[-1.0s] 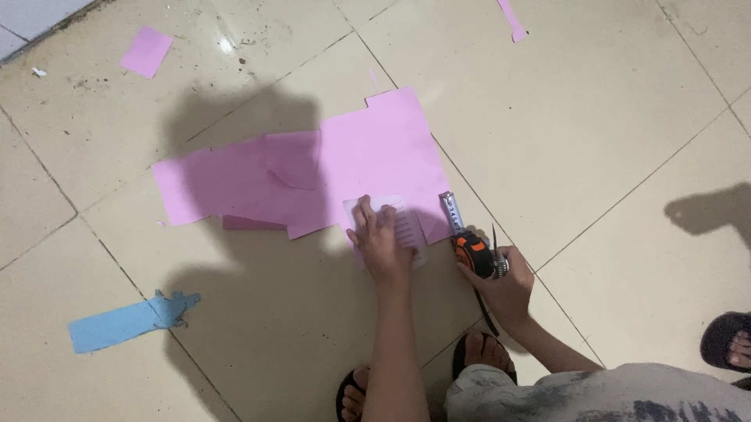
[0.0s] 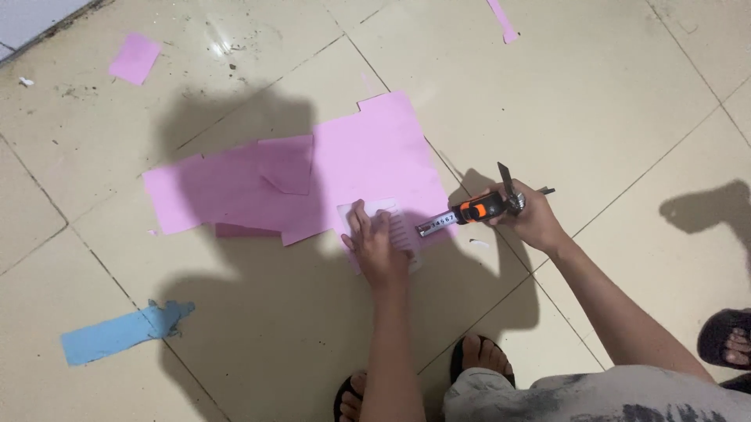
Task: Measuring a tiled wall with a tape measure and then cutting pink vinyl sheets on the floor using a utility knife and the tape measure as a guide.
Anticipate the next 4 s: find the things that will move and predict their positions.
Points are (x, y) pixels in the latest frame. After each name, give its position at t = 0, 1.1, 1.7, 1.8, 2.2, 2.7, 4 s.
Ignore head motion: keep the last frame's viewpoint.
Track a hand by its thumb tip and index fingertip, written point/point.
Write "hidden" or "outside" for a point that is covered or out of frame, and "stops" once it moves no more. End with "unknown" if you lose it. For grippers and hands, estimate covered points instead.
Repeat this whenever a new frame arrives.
black and orange tape measure: (481, 209) (487, 212) (465, 253) stops
left hand: (410, 259)/(389, 220) (402, 251)/(389, 217) (393, 244)/(388, 215) (390, 243)/(388, 214) (392, 242)/(386, 215) (411, 231)/(388, 217) (419, 238)/(384, 216)
right hand: (486, 223)/(499, 204) (493, 229)/(505, 208) (452, 259)/(484, 261) (449, 260)/(482, 260) (450, 265)/(481, 268) (454, 265)/(487, 269) (452, 258)/(483, 260)

